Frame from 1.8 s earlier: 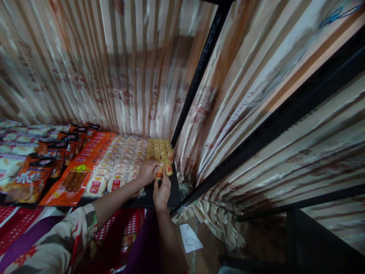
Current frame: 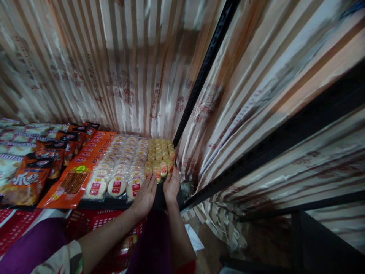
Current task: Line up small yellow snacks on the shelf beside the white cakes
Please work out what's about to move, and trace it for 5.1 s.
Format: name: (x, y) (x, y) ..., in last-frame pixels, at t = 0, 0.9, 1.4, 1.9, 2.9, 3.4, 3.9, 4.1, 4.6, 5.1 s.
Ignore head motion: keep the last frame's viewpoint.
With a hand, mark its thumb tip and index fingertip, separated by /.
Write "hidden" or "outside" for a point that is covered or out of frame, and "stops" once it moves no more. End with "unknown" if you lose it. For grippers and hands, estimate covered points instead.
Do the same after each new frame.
small yellow snack packet: hidden hidden hidden hidden (172, 155) (172, 156) (177, 153) (175, 151) (175, 153) (164, 172)
left hand: (151, 191)/(159, 181) (151, 190)/(159, 180) (152, 190)/(158, 179) (153, 190)/(159, 179) (168, 153)/(170, 155) (169, 150)/(171, 152) (173, 147)/(175, 148) (171, 145)/(173, 147) (168, 147)/(170, 148) (159, 162)/(162, 163)
right hand: (170, 175)/(173, 166) (164, 168)/(174, 162) (158, 168)/(172, 163) (159, 168)/(172, 163) (165, 178)/(167, 169) (165, 178)/(167, 170) (166, 180)/(167, 169) (166, 180)/(166, 170) (167, 181)/(165, 170) (170, 182)/(172, 173)

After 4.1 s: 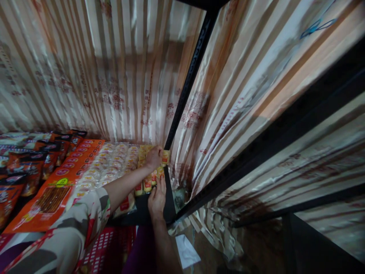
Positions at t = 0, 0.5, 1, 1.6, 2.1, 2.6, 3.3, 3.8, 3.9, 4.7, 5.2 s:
small yellow snack packet: (165, 158) (164, 161) (153, 181) stops
left hand: (161, 152)/(163, 153) (158, 154)/(160, 155) (149, 170)/(151, 171) (151, 173)/(152, 174) (151, 183)/(152, 181) (150, 198)/(157, 187) (152, 202)/(157, 186) (151, 202)/(157, 187) (151, 202)/(157, 188) (158, 157)/(159, 158) (161, 154)/(162, 155)
right hand: (157, 189)/(157, 177) (157, 190)/(156, 178) (160, 191)/(163, 181) (157, 190)/(161, 181) (155, 190)/(160, 179) (159, 193)/(160, 181) (159, 182)/(163, 174) (159, 186)/(163, 176) (159, 188)/(162, 178) (159, 190)/(155, 188) (160, 190)/(155, 187)

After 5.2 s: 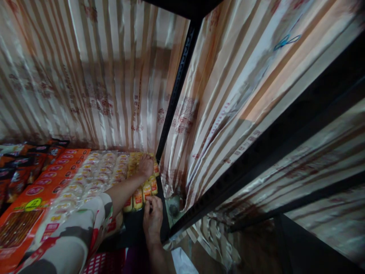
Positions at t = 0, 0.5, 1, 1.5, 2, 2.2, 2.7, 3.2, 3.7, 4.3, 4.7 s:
small yellow snack packet: (156, 168) (155, 165) (156, 162) (150, 184) (134, 203) (131, 206) (126, 206) (129, 207) (132, 206) (135, 199) (135, 198)
left hand: (152, 162)/(153, 163) (152, 163)/(158, 164) (149, 156)/(155, 156) (143, 171)/(150, 173) (128, 190)/(135, 191) (124, 192)/(130, 195) (119, 195)/(125, 195) (126, 216)/(130, 212) stops
right hand: (151, 203)/(146, 200) (150, 203)/(146, 200) (151, 204)/(146, 200) (154, 205)/(155, 196) (133, 216)/(141, 200) (130, 217)/(137, 202) (128, 217)/(133, 203) (131, 218)/(135, 203) (134, 212)/(133, 202) (144, 204)/(146, 191) (145, 205)/(146, 193)

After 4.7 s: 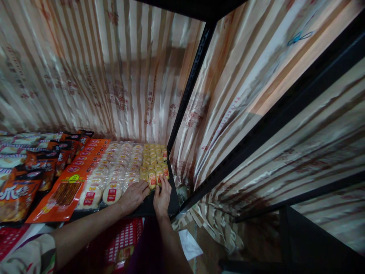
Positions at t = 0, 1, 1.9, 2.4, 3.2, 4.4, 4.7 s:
small yellow snack packet: (152, 180) (146, 186) stops
small yellow snack packet: hidden (166, 154) (170, 152) (170, 158) (155, 183) stops
left hand: (145, 194)/(149, 192) (163, 152)/(166, 153) (169, 149)/(170, 151) (167, 153)/(170, 155) (154, 176)/(154, 178) (147, 206)/(153, 191) (146, 206)/(153, 191)
right hand: (160, 186)/(160, 177) (161, 187)/(160, 178) (161, 186)/(160, 178) (163, 188)/(162, 180) (156, 194)/(157, 186) (157, 185)/(161, 176) (157, 185)/(159, 177)

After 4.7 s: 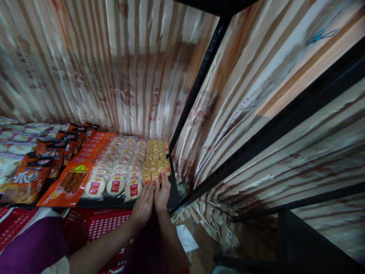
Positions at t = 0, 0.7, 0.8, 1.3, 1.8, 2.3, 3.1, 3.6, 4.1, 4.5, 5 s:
small yellow snack packet: hidden (167, 148) (167, 148) (167, 148) (167, 148) (167, 148) (170, 143) (162, 169) (166, 179) stops
left hand: (148, 199)/(155, 186) (149, 202)/(157, 190) (149, 202)/(157, 190) (151, 200)/(159, 192) (165, 160)/(167, 161) (164, 145)/(168, 142) (168, 138)/(171, 136) (159, 162)/(164, 159) (164, 173)/(168, 170) (164, 177)/(167, 175) (156, 201)/(164, 194)
right hand: (159, 181)/(162, 173) (167, 174)/(168, 168) (165, 174)/(168, 168) (165, 175)/(168, 168) (166, 176)/(169, 169) (166, 176)/(169, 170) (165, 176)/(169, 170) (172, 179)/(173, 171) (167, 190)/(171, 180) (164, 187)/(169, 179) (164, 186)/(167, 178)

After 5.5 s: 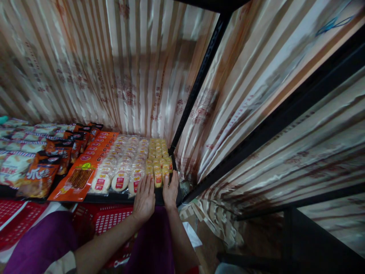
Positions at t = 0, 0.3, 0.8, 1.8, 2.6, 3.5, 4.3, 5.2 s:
small yellow snack packet: (166, 175) (166, 173) (165, 176) (157, 170) (160, 172) (160, 168) (161, 174) (160, 175)
left hand: (151, 195)/(155, 180) (151, 194)/(156, 179) (148, 195)/(152, 181) (152, 180)/(150, 167) (155, 178)/(149, 163) (157, 174)/(154, 161) (153, 175)/(151, 160) (154, 176)/(151, 160)
right hand: (167, 178)/(173, 170) (166, 176)/(170, 169) (164, 180)/(170, 172) (155, 171)/(162, 161) (160, 171)/(169, 162) (163, 171)/(171, 163) (163, 170)/(171, 163) (165, 169)/(175, 163)

